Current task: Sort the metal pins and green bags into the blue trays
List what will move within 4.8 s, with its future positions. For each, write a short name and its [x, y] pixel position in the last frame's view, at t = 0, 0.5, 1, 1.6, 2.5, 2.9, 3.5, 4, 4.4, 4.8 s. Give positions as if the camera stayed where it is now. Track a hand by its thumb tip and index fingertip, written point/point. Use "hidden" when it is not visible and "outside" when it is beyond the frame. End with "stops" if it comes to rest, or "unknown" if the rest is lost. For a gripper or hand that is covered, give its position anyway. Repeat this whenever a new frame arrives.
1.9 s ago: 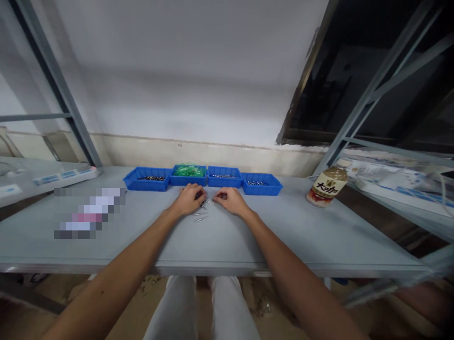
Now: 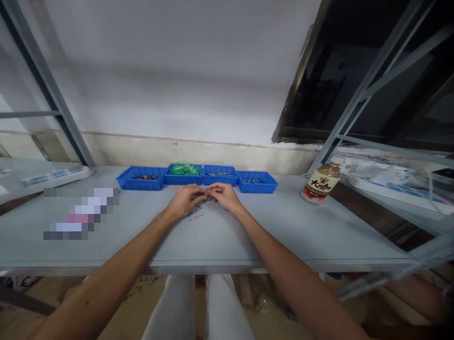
silver metal pin: hidden hidden hidden [206, 195] [203, 194] [212, 182] hidden hidden hidden hidden
left hand: [206, 196]/[208, 197] [202, 191]/[201, 195] [158, 170]/[157, 178] [200, 194]/[201, 193] [198, 193]/[199, 196] [198, 197]/[199, 198] [200, 196]/[201, 198] [199, 192]/[201, 193] [186, 195]/[194, 193] [190, 195]/[192, 198]
right hand: [206, 190]/[206, 190] [207, 193]/[205, 193] [208, 201]/[206, 200] [210, 196]/[207, 198] [210, 195]/[206, 197] [218, 186]/[215, 188] [209, 194]/[206, 194] [209, 196]/[207, 196] [222, 172]/[219, 172] [210, 190]/[207, 190]

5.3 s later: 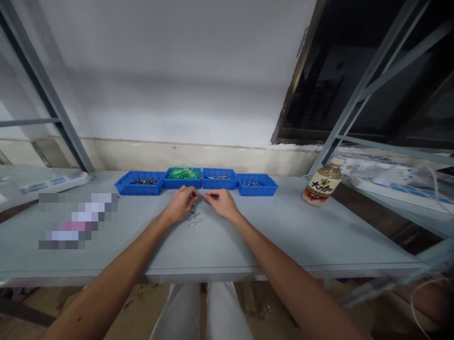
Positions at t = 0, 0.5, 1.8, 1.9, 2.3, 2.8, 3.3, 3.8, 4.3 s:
silver metal pin: [201, 195] [213, 176] hidden hidden hidden hidden hidden hidden hidden
silver metal pin: hidden hidden [202, 205] [201, 203] [202, 200] [202, 202] [202, 202] [205, 197] [206, 195]
left hand: [197, 196]/[198, 198] [193, 196]/[195, 193] [196, 203]/[197, 203] [198, 201]/[198, 200] [201, 200]/[200, 196] [198, 198]/[197, 196] [166, 180]/[164, 174] [201, 206]/[200, 202] [202, 200]/[202, 205]
right hand: [205, 196]/[202, 201] [222, 177]/[219, 174] [207, 202]/[206, 204] [208, 202]/[205, 203] [205, 204]/[200, 198] [202, 205]/[199, 201] [203, 204]/[200, 202] [208, 199]/[204, 200] [209, 193]/[205, 190]

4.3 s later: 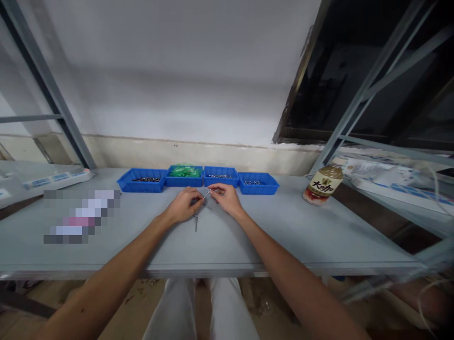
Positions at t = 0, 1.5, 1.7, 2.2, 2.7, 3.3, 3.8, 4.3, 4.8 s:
silver metal pin: [207, 194] [203, 190] [213, 175] hidden hidden hidden hidden hidden hidden
silver metal pin: hidden hidden hidden [206, 202] [202, 193] stops
left hand: [203, 199]/[203, 203] [200, 199]/[201, 198] [198, 203]/[205, 199] [202, 204]/[203, 206] [199, 193]/[199, 194] [201, 194]/[198, 191] [201, 199]/[200, 189] [201, 202]/[204, 189] [198, 188]/[201, 186]
right hand: [210, 191]/[207, 188] [207, 187]/[205, 191] [217, 176]/[216, 173] [207, 198]/[205, 197] [208, 195]/[205, 192] [202, 202]/[197, 187] [206, 202]/[195, 193] [205, 204]/[196, 198] [208, 201]/[196, 194]

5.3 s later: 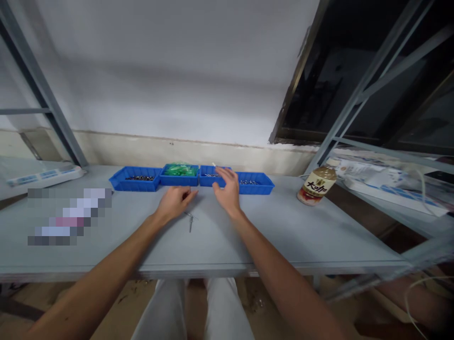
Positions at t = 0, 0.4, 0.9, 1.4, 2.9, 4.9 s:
silver metal pin: hidden hidden [195, 208] [207, 181] hidden hidden
left hand: [196, 190]/[187, 199] [191, 207]/[192, 209] [195, 209]/[192, 208] [197, 224]/[184, 212] [198, 203]/[188, 204] [186, 189]/[183, 196]
right hand: [216, 185]/[212, 172] [212, 189]/[207, 184] [197, 211]/[195, 212] [212, 184]/[210, 186] [204, 191]/[203, 191] [226, 173]/[227, 191]

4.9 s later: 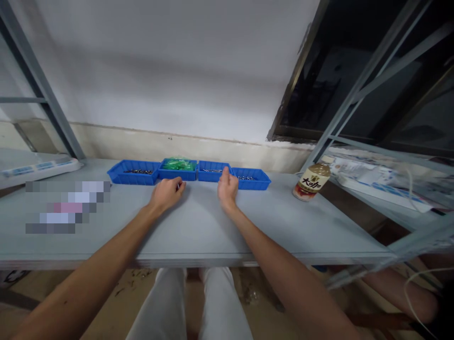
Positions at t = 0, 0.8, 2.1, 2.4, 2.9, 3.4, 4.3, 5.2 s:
left hand: [185, 184]/[181, 190] [178, 178]/[170, 161] [179, 159]/[173, 149] [170, 146]/[166, 145] [168, 156]/[166, 159] unknown
right hand: [225, 168]/[225, 186] [214, 149]/[217, 145] unknown

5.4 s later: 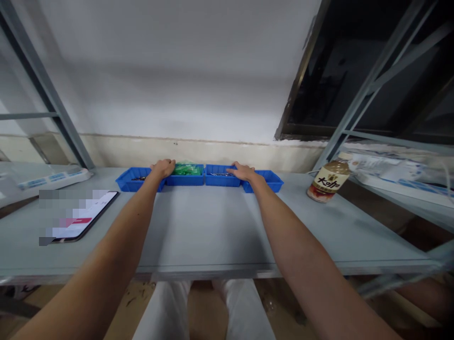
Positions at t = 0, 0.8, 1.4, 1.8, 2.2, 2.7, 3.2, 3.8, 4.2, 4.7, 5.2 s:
blue tray of dark metal fasteners: [139, 179] [139, 179] [142, 181] [145, 180] [139, 177] [180, 203] [209, 205] [218, 208] [222, 208] stops
blue tray for silver metal pins: [263, 181] [263, 181] [277, 204] [248, 207] [253, 211] [253, 211] [256, 208] [251, 175] [219, 181] [216, 183] [268, 162]
left hand: [173, 161]/[171, 165] [172, 157]/[172, 162] [151, 173]/[149, 161] [142, 194]/[148, 167] [139, 188]/[137, 165] [178, 219]/[178, 183] [209, 222]/[205, 188] [212, 215]/[205, 185] [216, 220]/[202, 182] stops
right hand: [226, 168]/[231, 167] [229, 162]/[235, 156] [235, 174]/[244, 166] [206, 175]/[220, 168] unknown

